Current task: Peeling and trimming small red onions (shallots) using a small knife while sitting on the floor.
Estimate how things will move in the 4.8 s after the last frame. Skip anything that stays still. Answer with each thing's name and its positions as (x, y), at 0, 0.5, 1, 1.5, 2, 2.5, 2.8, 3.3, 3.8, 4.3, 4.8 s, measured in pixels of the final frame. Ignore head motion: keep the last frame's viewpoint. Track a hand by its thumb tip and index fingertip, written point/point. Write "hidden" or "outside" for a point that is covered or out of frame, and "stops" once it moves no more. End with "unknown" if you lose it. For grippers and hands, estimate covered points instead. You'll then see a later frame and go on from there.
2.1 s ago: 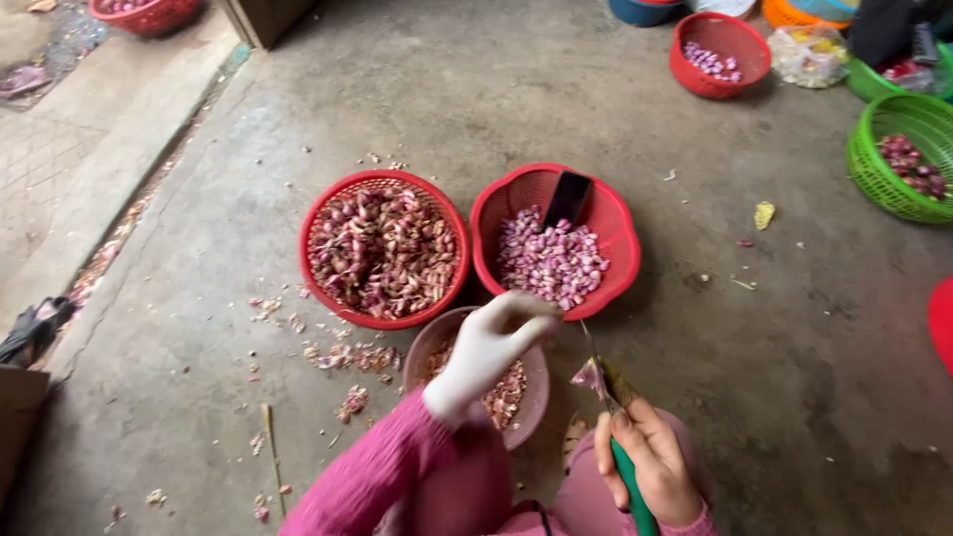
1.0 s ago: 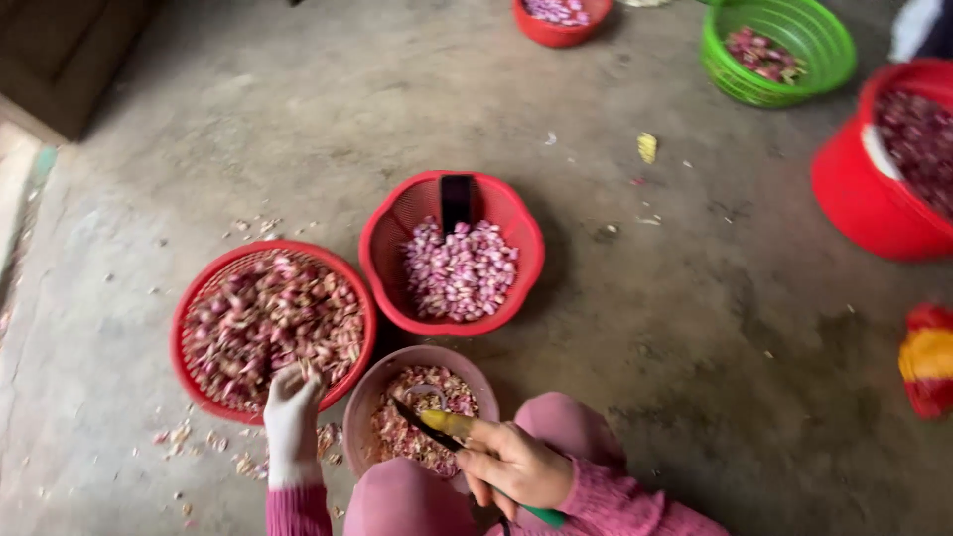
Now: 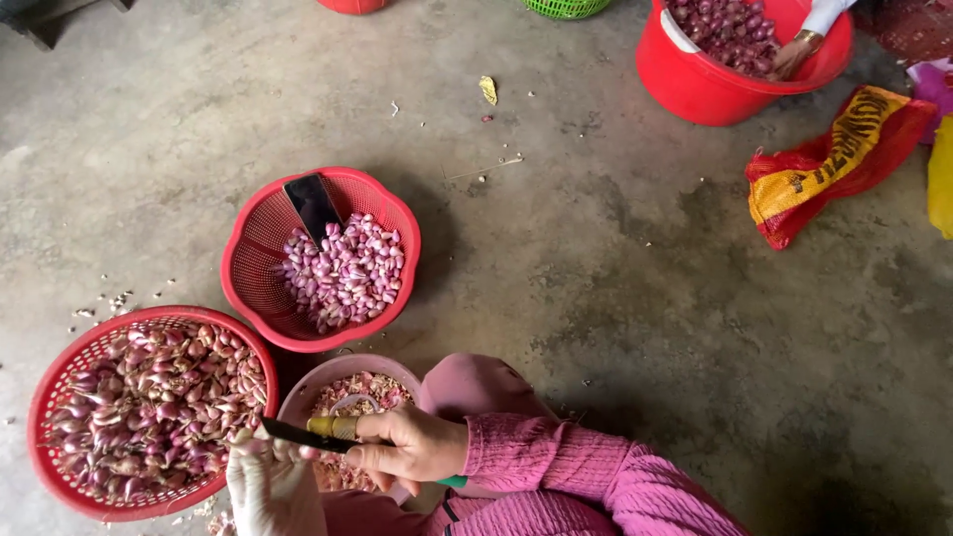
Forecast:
small knife with green handle: (357, 450) (377, 437) (371, 422) (363, 447) (366, 444) (379, 450) (379, 459) stops
small shallot: (264, 430) (317, 432) (318, 441) (316, 436) (315, 436) (308, 433) (305, 437) (319, 443) stops
left hand: (248, 455)/(257, 441) (325, 433)/(314, 425) (314, 449)/(307, 441) (314, 443)/(307, 427) (319, 446)/(312, 435) (309, 445)/(300, 420) (302, 451)/(302, 432) (313, 454)/(317, 440) stops
right hand: (353, 460)/(315, 429) (370, 444)/(341, 407) (364, 422)/(340, 393) (358, 456)/(328, 431) (362, 457)/(341, 434) (365, 439)/(333, 434) (368, 445)/(331, 431) (369, 450)/(335, 435) (370, 445)/(333, 436) (374, 437)/(337, 436) (367, 442)/(332, 437)

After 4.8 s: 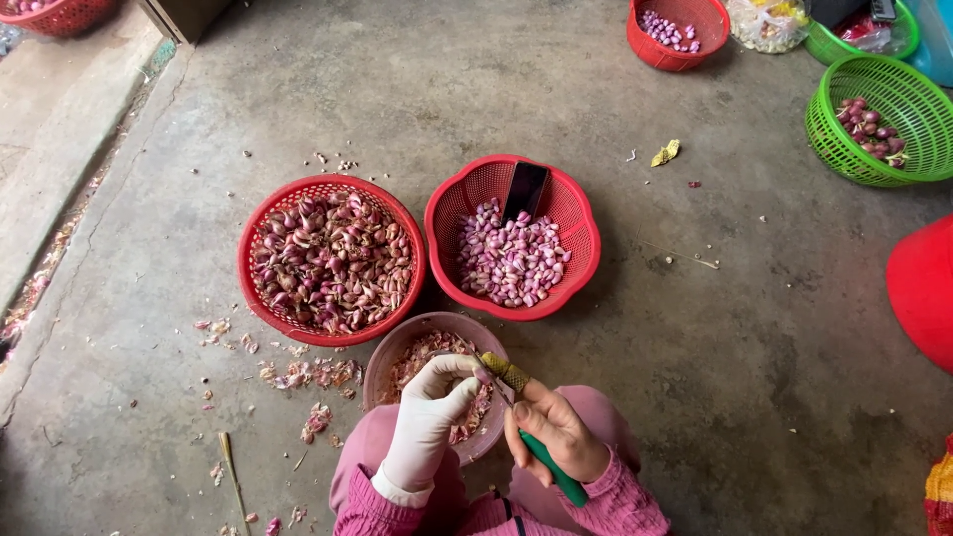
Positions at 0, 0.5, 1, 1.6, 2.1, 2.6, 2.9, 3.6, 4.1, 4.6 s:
small knife with green handle: (518, 420) (523, 417) (529, 414) (619, 402) (583, 405) (552, 408) (535, 409) (513, 399) (522, 389) (521, 405)
small shallot: hidden hidden hidden hidden (491, 347) (479, 343) (477, 354) (480, 360) (492, 370) (481, 359)
left hand: (475, 383)/(475, 369) (481, 386)/(477, 358) (476, 378)/(480, 352) (482, 261)/(460, 222) (495, 357)/(494, 332) (482, 355)/(481, 330) (478, 370)/(477, 344) (482, 371)/(475, 355) (492, 380)/(489, 360) (474, 367)/(475, 347)
right hand: (522, 405)/(490, 380) (520, 406)/(494, 387) (530, 398)/(512, 399) (630, 405)/(605, 369) unknown

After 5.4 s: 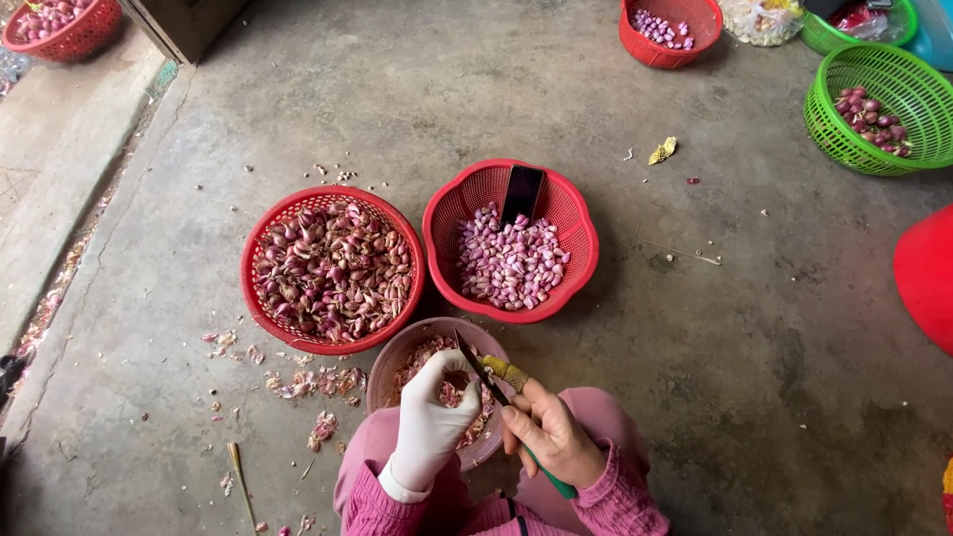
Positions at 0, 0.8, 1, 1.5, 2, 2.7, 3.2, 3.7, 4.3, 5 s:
small knife with green handle: (511, 409) (526, 399) (519, 396) (518, 418) (501, 414) (501, 424) (499, 418) (488, 426) (489, 425) (497, 413)
small shallot: hidden hidden hidden (429, 325) (462, 375) (473, 378) (474, 381) (470, 376) stops
left hand: (475, 389)/(473, 366) (375, 304)/(378, 306) (368, 315)/(372, 316) (421, 334)/(424, 318) (466, 389)/(460, 372) (474, 388)/(467, 373) (475, 392)/(468, 368) (452, 371)/(464, 350) (454, 376)/(464, 360) (466, 383)/(465, 371)
right hand: (507, 416)/(496, 404) (522, 402)/(505, 362) (518, 402)/(498, 362) (513, 401)/(497, 352) (501, 417)/(479, 383) (502, 415)/(482, 400) (500, 414)/(484, 395) (495, 423)/(484, 405) (485, 428)/(471, 420) (492, 420)/(478, 392)

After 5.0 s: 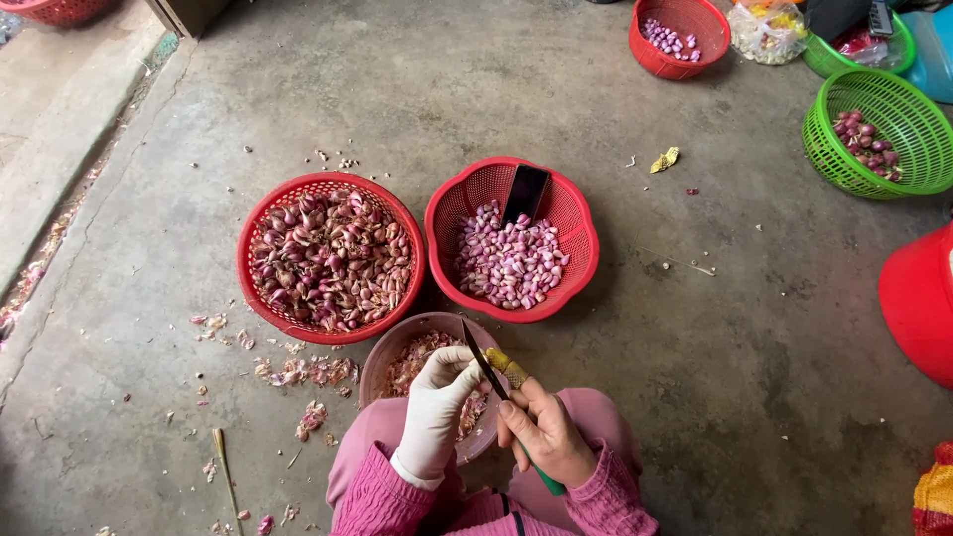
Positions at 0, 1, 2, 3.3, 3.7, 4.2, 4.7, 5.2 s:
small knife with green handle: (508, 402) (513, 413) (518, 412) (518, 413) (517, 415) (517, 415) (518, 412) (536, 410)
small shallot: (476, 366) (481, 366) (486, 367) (488, 370) (486, 367) (489, 371) (492, 366) (501, 352)
right hand: (503, 409)/(488, 380) (514, 404)/(493, 375) (519, 401)/(494, 366) (523, 407)/(496, 375) (519, 406)/(495, 384) (523, 406)/(497, 372) (523, 404)/(500, 382) (541, 401)/(524, 376)

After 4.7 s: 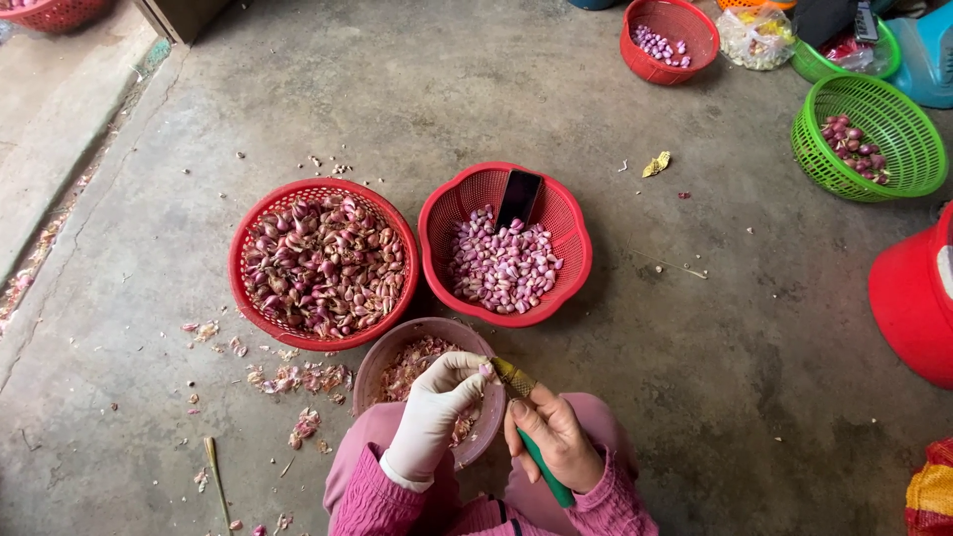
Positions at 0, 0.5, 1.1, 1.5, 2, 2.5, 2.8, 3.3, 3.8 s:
right hand: (519, 408)/(495, 387) (536, 406)/(519, 380) (529, 407)/(504, 380) (521, 411)/(506, 366) (525, 408)/(503, 375) (524, 409)/(499, 387) (527, 406)/(502, 379) (513, 416)/(495, 390) (520, 414)/(496, 374)

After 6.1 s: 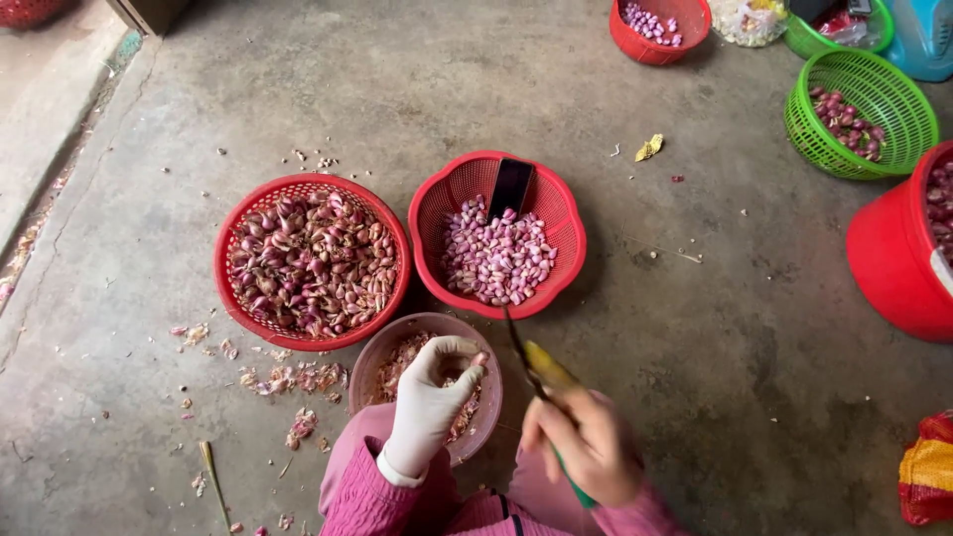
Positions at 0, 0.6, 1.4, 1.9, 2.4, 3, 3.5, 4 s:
small knife with green handle: (542, 402) (523, 402) (511, 410) (512, 405) (516, 415) stops
small shallot: (479, 359) (483, 365) (484, 368) (486, 378) stops
left hand: (482, 370)/(477, 353) (480, 379)/(482, 343) (480, 376)/(474, 362) stops
right hand: (551, 420)/(540, 386) (523, 402)/(501, 383) (510, 414)/(492, 379) (513, 410)/(499, 365) (519, 410)/(493, 378) (522, 409)/(493, 376) (523, 410)/(504, 367) (520, 411)/(492, 372)

